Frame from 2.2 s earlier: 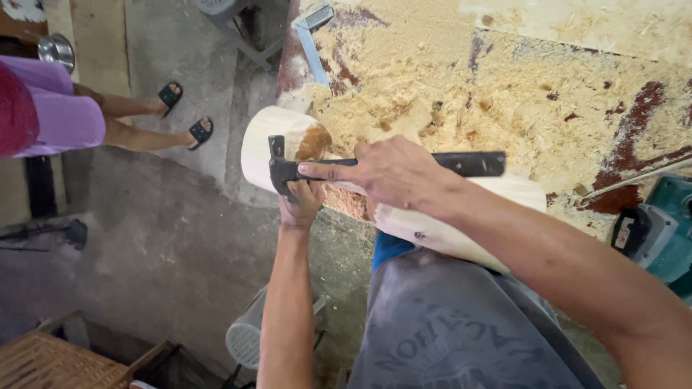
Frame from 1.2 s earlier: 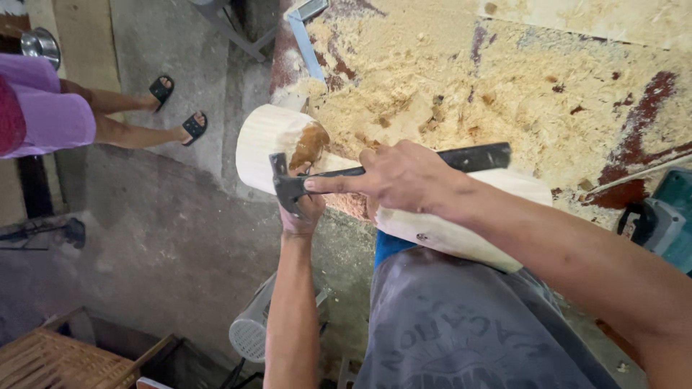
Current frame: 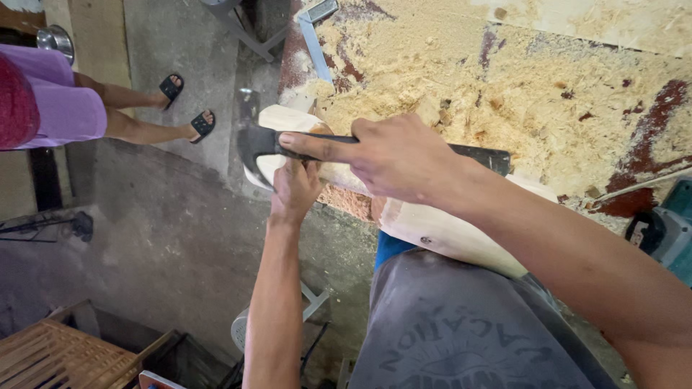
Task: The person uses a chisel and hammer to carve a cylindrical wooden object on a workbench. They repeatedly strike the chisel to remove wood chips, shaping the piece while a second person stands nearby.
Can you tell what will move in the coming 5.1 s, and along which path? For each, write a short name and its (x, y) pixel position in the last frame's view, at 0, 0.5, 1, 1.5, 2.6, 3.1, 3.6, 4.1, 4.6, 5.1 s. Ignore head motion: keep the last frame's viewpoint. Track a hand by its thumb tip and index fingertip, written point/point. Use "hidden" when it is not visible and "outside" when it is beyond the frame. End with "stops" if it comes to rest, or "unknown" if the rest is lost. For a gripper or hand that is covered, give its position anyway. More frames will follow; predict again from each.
black claw hammer: (362, 150) (380, 162) (554, 130) (559, 161) (559, 161) (559, 161) (559, 161) (560, 172) (579, 168) (243, 172)
black-handled chisel: hidden hidden (215, 244) (269, 192) (185, 219) (213, 188) (287, 167) (286, 150) (287, 149) (299, 143)
carved wooden cylinder with narrow neck: (409, 205) (409, 205) (409, 205) (401, 198) (449, 184) (451, 182) (402, 214) (392, 213) stops
left hand: (312, 160)/(299, 140) (317, 163)/(309, 151) (194, 237)/(217, 238) (273, 182)/(280, 175) (223, 207)/(232, 202) (224, 185)/(222, 178) (297, 158)/(283, 155) (300, 151)/(293, 147) (307, 157)/(290, 145) (315, 154)/(302, 145)
right hand: (353, 157)/(285, 142) (366, 172)/(304, 159) (547, 138)/(570, 110) (602, 220)/(575, 200) (628, 207)/(629, 205) (640, 194)/(623, 217) (590, 178)/(600, 154) (574, 160)/(584, 134) (601, 136)/(625, 128) (351, 118)/(333, 62)

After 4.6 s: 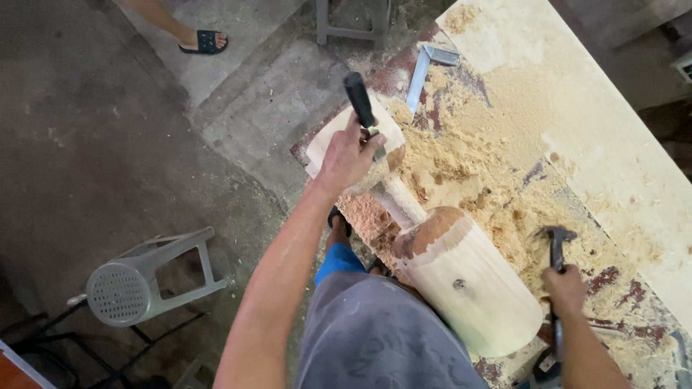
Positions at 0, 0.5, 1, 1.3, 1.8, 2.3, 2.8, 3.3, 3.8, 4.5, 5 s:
black claw hammer: (557, 281) (511, 123) (475, 71) (491, 67) (528, 148) (564, 156) (649, 168) (580, 171) (673, 170) (583, 215) (563, 240)
black-handled chisel: (367, 117) (380, 121) (380, 122) (377, 124) (379, 142) (357, 142) (366, 129) (367, 138) (367, 131) (344, 139) (329, 145)
left hand: (382, 137)/(367, 115) (389, 141)/(378, 124) (390, 144)/(380, 121) (390, 147)/(380, 125) (388, 149)/(382, 130) (377, 152)/(372, 140) (379, 143)/(369, 123) (377, 150)/(374, 133) (377, 152)/(383, 136) (361, 151)/(365, 135) (349, 149)/(340, 141)
right hand: (544, 267)/(555, 270) (498, 142)/(517, 92) (449, 98)/(416, 27) (450, 92)/(431, 21) (469, 147)/(427, 116) (487, 165)/(466, 105) (503, 170)/(497, 96) (474, 167)/(452, 99) (496, 159)/(567, 95) (463, 199)/(467, 159) (463, 238)/(475, 187)

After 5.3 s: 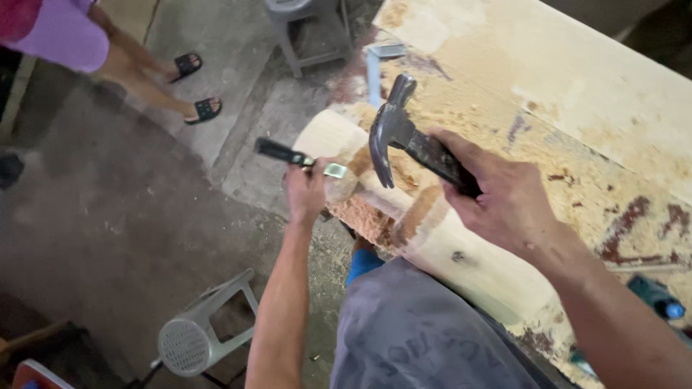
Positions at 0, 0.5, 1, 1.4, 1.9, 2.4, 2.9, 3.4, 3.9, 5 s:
black claw hammer: (460, 176) (387, 125) (341, 127) (377, 129) (397, 147) (387, 165) (426, 195) (407, 205) (435, 205) (414, 183)
black-handled chisel: (303, 161) (326, 153) (330, 153) (328, 150) (332, 168) hidden hidden hidden (360, 219) hidden
left hand: (322, 162)/(319, 160) (341, 159)/(327, 150) (347, 164)/(327, 147) (346, 163)/(318, 149) (345, 168)/(336, 155) (343, 172)/(341, 169) (343, 180)/(337, 163) (344, 186)/(334, 167) (353, 210)/(357, 191) (342, 171)/(341, 151)
right hand: (446, 184)/(440, 128) (391, 134)/(332, 89) (331, 138)/(269, 110) (355, 139)/(288, 122) (366, 148)/(304, 131) (370, 169)/(307, 157) (399, 204)/(344, 188) (402, 214)/(356, 213) (418, 206)/(378, 181) (396, 194)/(351, 162)

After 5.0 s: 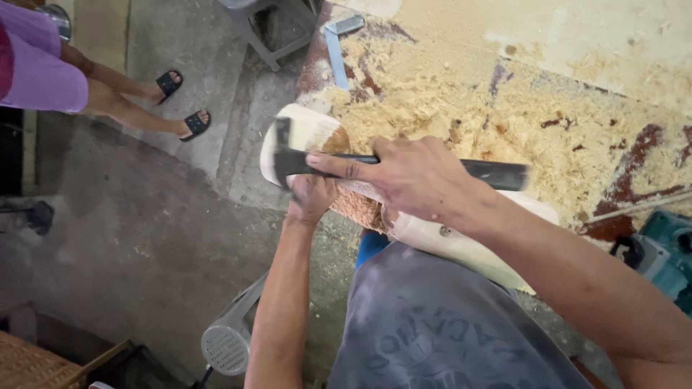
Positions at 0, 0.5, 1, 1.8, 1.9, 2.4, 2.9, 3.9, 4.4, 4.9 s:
black claw hammer: (389, 169) (395, 168) (388, 175) (416, 183) (413, 185) (535, 178) (585, 263) (531, 282) (551, 266) (566, 260)
black-handled chisel: hidden hidden (323, 168) (328, 188) (328, 190) (253, 234) (282, 203) (294, 148) (269, 147) (269, 156)
carved wooden cylinder with narrow neck: (409, 211) (409, 211) (409, 211) (409, 211) (409, 211) (409, 211) (403, 208) (410, 195) (427, 204) (421, 197)
left hand: (331, 166)/(323, 147) (331, 157)/(312, 142) (332, 175)/(327, 165) (329, 175)/(322, 153) (335, 184)/(337, 169) (260, 215)/(267, 217) (274, 183)/(282, 183) (302, 142)/(310, 139) (277, 134)/(283, 146) (278, 150)/(270, 140)
right hand: (376, 183)/(318, 162) (396, 185)/(336, 175) (393, 196)/(337, 185) (392, 193)/(336, 173) (407, 190)/(358, 166) (511, 185)/(537, 189) (571, 232)/(572, 235) (539, 250)/(564, 244) (545, 223)/(566, 252) (547, 232)/(569, 242)

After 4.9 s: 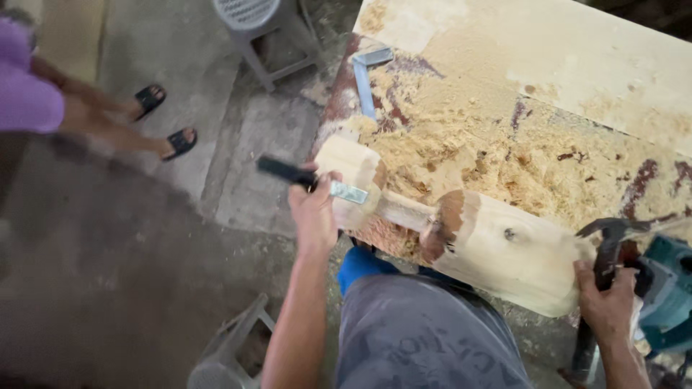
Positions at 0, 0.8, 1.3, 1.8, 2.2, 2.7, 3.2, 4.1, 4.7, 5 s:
black claw hammer: (597, 292) (512, 222) (483, 173) (422, 142) (416, 134) (432, 127) (458, 152) (449, 167) (497, 183) (449, 155)
black-handled chisel: (314, 180) (334, 191) (333, 181) (335, 176) (335, 172) (335, 176) (343, 172) (347, 177) (312, 198) (328, 191)
left hand: (325, 175)/(314, 164) (349, 187)/(332, 178) (352, 185)/(328, 171) (349, 183)/(329, 166) (352, 181)/(326, 162) (353, 178)/(334, 163) (359, 180)/(343, 166) (361, 184)/(347, 174) (330, 193)/(328, 193) (346, 190)/(332, 184)
right hand: (579, 264)/(596, 274) (492, 228)/(507, 220) (451, 179)/(436, 131) (379, 151)/(317, 118) (361, 141)/(321, 117) (366, 125)/(328, 111) (428, 155)/(361, 148) (429, 166)/(414, 112) (469, 183)/(428, 135) (424, 175)/(379, 139)

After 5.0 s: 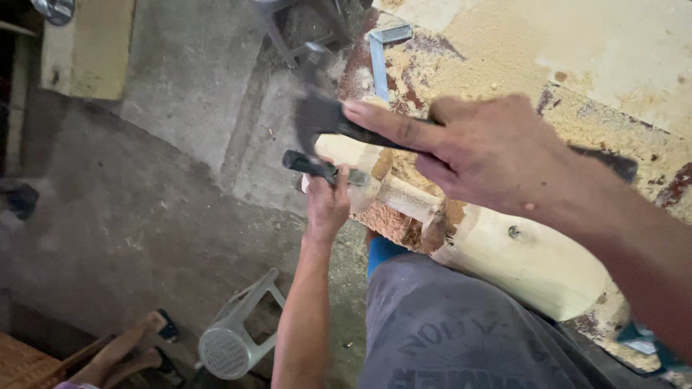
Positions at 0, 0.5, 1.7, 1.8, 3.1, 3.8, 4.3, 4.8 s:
black claw hammer: (449, 144) (418, 144) (403, 171) (461, 179) (459, 174) (446, 139) (465, 163) (444, 178)
black-handled chisel: (328, 171) (337, 173) hidden hidden hidden (336, 152) (353, 161) hidden
left hand: (346, 170)/(331, 163) (353, 175)/(338, 162) (359, 183)/(353, 172) (355, 183)/(352, 174) (334, 172)/(322, 155) (353, 160)/(337, 149) (357, 161)/(348, 143) (350, 168)/(344, 162)
right hand: (421, 166)/(372, 124) (363, 156)/(272, 143) (380, 189)/(327, 159) (413, 206)/(348, 180) (427, 198)/(366, 151) (405, 152)/(348, 108) (431, 162)/(371, 139) (415, 194)/(379, 149)

